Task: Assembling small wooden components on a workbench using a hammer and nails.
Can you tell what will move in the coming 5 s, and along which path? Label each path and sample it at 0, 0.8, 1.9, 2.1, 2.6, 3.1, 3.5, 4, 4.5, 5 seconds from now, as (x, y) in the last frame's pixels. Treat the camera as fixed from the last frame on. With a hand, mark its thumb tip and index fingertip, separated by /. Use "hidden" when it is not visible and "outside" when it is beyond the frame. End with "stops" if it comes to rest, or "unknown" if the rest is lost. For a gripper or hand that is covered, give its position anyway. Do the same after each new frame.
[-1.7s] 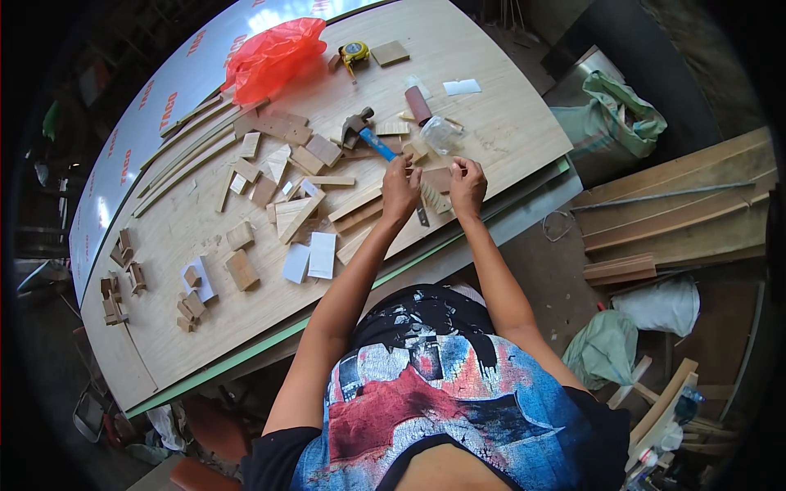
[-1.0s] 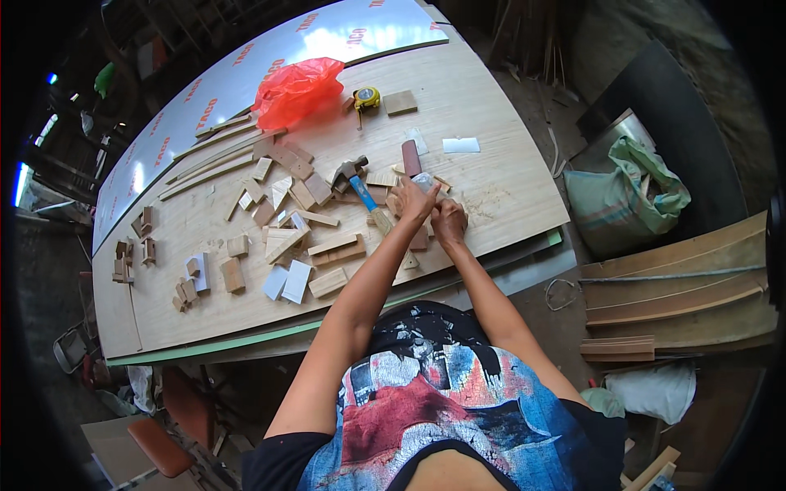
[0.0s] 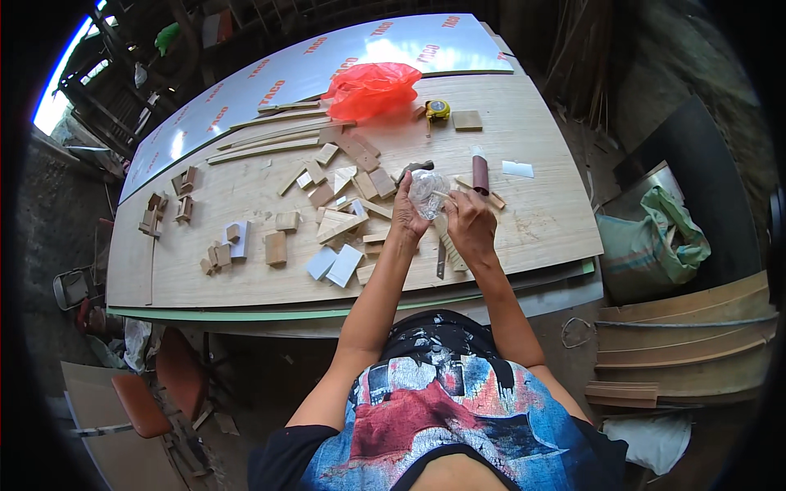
clear plastic glue cup: (427, 194) (380, 204) (367, 195) (368, 200) stops
thin wooden applicator stick: (442, 194) (396, 192) (371, 205) stops
left hand: (405, 171)/(426, 171) (368, 179)/(385, 180) (351, 175)/(375, 173) (353, 177)/(372, 176) (353, 180)/(369, 178) stops
right hand: (451, 204)/(452, 195) (400, 202)/(395, 196) (374, 209)/(376, 208) (380, 209)/(381, 210) (378, 214)/(376, 211) stops

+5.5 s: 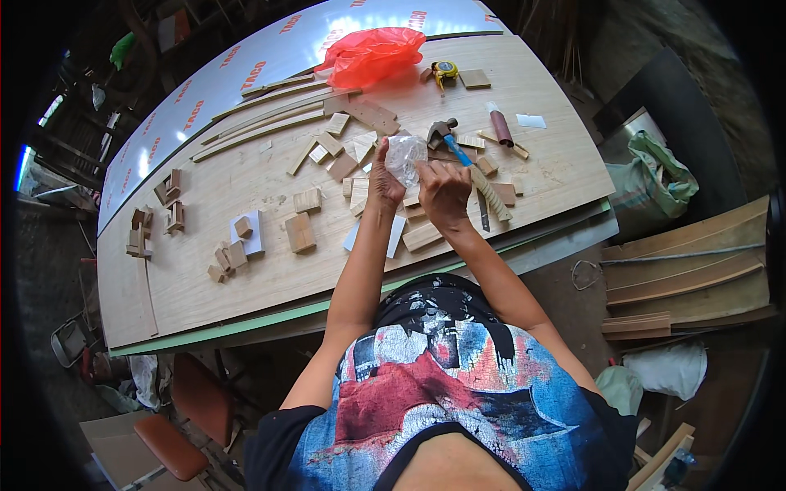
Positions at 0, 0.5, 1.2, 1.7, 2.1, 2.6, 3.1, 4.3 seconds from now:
thin wooden applicator stick: (414, 163) (402, 183) (412, 184) (407, 182) (410, 174) (408, 181) (404, 189) (406, 195)
right hand: (426, 174)/(420, 166) (415, 185)/(411, 181) (424, 191)/(419, 185) (416, 188)/(417, 185) (420, 189)/(419, 180) (423, 194)/(421, 187) (419, 196)/(414, 191) (417, 192)/(413, 194)

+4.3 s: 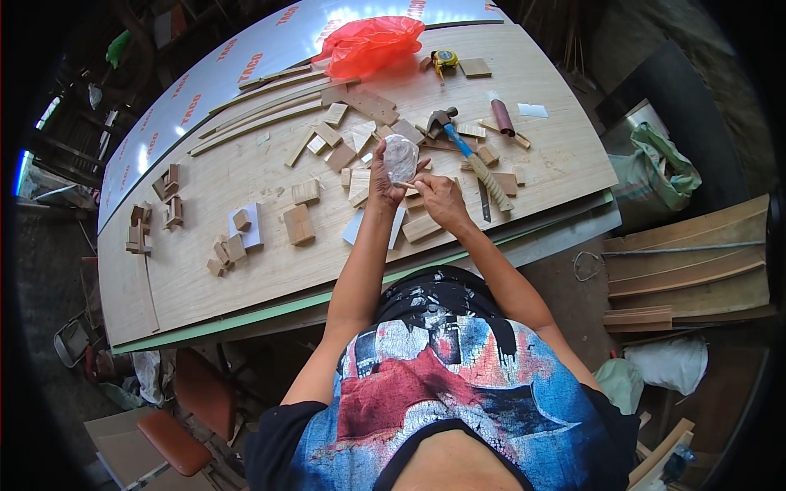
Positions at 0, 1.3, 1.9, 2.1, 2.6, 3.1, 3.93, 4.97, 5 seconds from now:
right hand: (416, 182)/(413, 184) (420, 182)/(424, 180) (420, 183)/(424, 183) (421, 184)/(423, 184) (425, 186)/(426, 185) (425, 183)/(426, 186) (422, 175)/(419, 180) (427, 180)/(430, 182) (427, 179)/(430, 181)

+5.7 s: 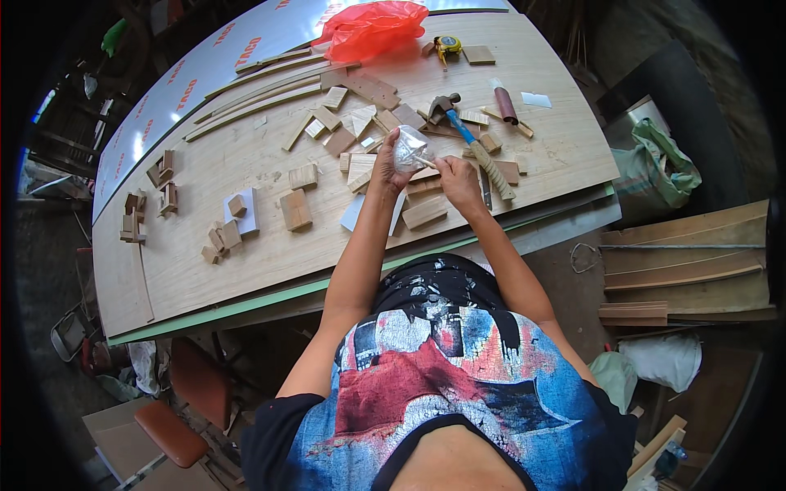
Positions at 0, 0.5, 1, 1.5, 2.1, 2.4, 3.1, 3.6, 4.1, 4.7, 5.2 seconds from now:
right hand: (435, 162)/(437, 173) (428, 166)/(436, 168) (426, 166)/(427, 170) (443, 156)/(447, 159) (433, 160)/(440, 164) (430, 163)/(436, 167) (431, 167)/(432, 170) (435, 161)/(435, 165) (425, 170)/(429, 171) stops

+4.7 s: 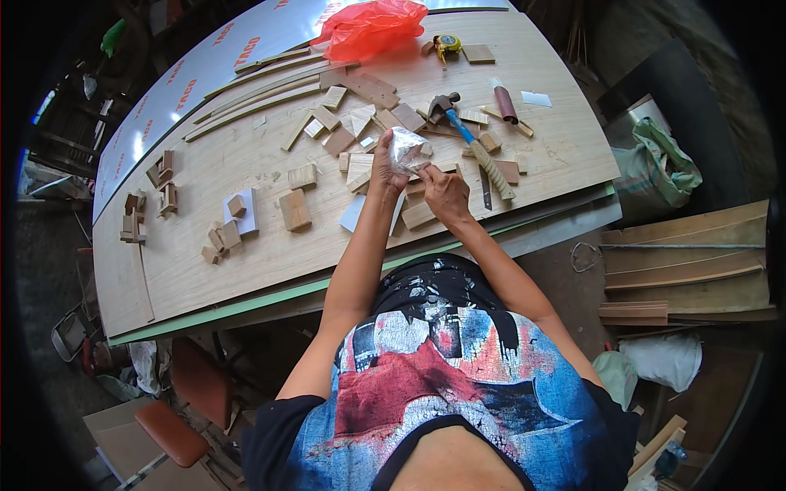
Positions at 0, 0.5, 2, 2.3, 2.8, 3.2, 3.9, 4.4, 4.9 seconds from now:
clear plastic glue cup: (409, 150) (413, 145) (422, 146) (435, 137) stops
thin wooden applicator stick: (415, 171) (418, 166) (444, 145) (459, 137) (456, 171) (460, 175) (459, 174) stops
left hand: (389, 129)/(400, 130) (393, 126)/(406, 127) (398, 127)/(424, 131) (406, 123)/(429, 131) (426, 172)/(426, 165) (437, 186)/(443, 172) (436, 185)/(439, 168) (444, 191)/(438, 167) (443, 185)/(444, 169)
right hand: (422, 171)/(428, 177) (425, 172)/(430, 176) (455, 150)/(446, 153) (466, 142)/(456, 142) (462, 180)/(461, 178) (467, 185)/(467, 180) (460, 185)/(463, 177) stops

